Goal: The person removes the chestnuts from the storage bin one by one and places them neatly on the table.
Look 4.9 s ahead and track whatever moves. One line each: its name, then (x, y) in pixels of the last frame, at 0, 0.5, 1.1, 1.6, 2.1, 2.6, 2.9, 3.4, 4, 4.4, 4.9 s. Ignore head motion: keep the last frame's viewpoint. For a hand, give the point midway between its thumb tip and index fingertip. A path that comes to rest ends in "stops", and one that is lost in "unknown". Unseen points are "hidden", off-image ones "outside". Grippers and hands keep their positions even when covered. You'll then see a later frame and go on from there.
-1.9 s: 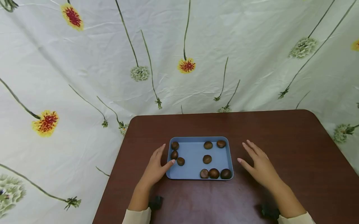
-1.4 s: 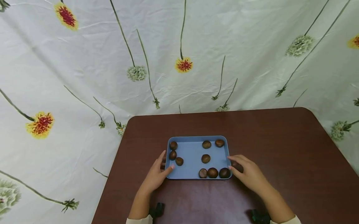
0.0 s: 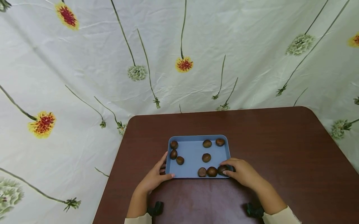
brown chestnut: (223, 170) (222, 169) (222, 162) (229, 156) (239, 154) stops
right hand: (215, 168) (214, 167) (215, 162) (222, 156) (233, 152) (234, 152) (233, 150) (234, 149) (236, 150) (235, 149) (220, 160)

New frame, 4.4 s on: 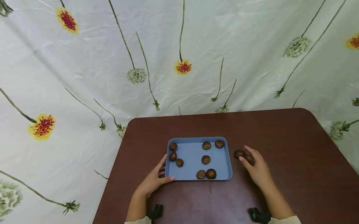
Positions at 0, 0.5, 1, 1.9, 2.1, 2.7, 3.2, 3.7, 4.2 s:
brown chestnut: (211, 174) (211, 174) (211, 174) (210, 174) (211, 173) (210, 174) (210, 172) (211, 170) (216, 165)
right hand: (235, 151) (219, 161) (205, 171) (202, 170) (202, 170) (202, 171) (201, 170) (202, 168) (208, 165)

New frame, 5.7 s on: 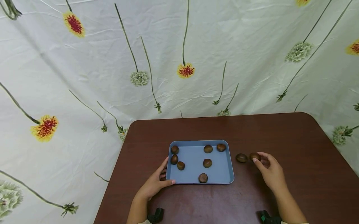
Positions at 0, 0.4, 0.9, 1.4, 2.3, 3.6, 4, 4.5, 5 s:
right hand: (249, 155) (248, 155) (246, 154) (246, 155) (253, 155) (222, 167) (210, 172) (201, 173) (196, 174)

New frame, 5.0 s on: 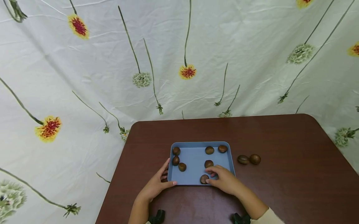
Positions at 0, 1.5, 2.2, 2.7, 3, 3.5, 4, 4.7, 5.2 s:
brown chestnut: (204, 179) (205, 177) (206, 173) (208, 170) (210, 167) (221, 160) (239, 160) (264, 160) (268, 162)
right hand: (198, 175) (197, 176) (198, 173) (200, 168) (203, 166) (214, 158) (234, 156) (256, 156) (260, 158)

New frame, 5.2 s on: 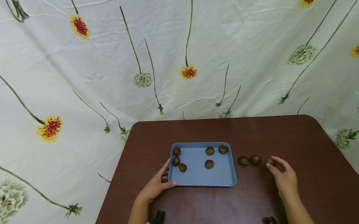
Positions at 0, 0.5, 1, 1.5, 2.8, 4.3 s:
right hand: (261, 158) (261, 158) (259, 158) (259, 157) (262, 157) (220, 161)

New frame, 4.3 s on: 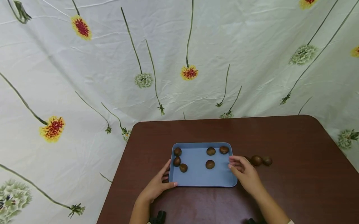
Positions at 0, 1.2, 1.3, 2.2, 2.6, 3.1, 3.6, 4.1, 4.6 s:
brown chestnut: (210, 164) (210, 164) (210, 164) (212, 170) (212, 169) (211, 170) (211, 168) (214, 165) (221, 160)
right hand: (221, 161) (204, 162) (204, 163) (202, 170) (201, 170) (201, 170) (201, 168) (204, 164) (211, 160)

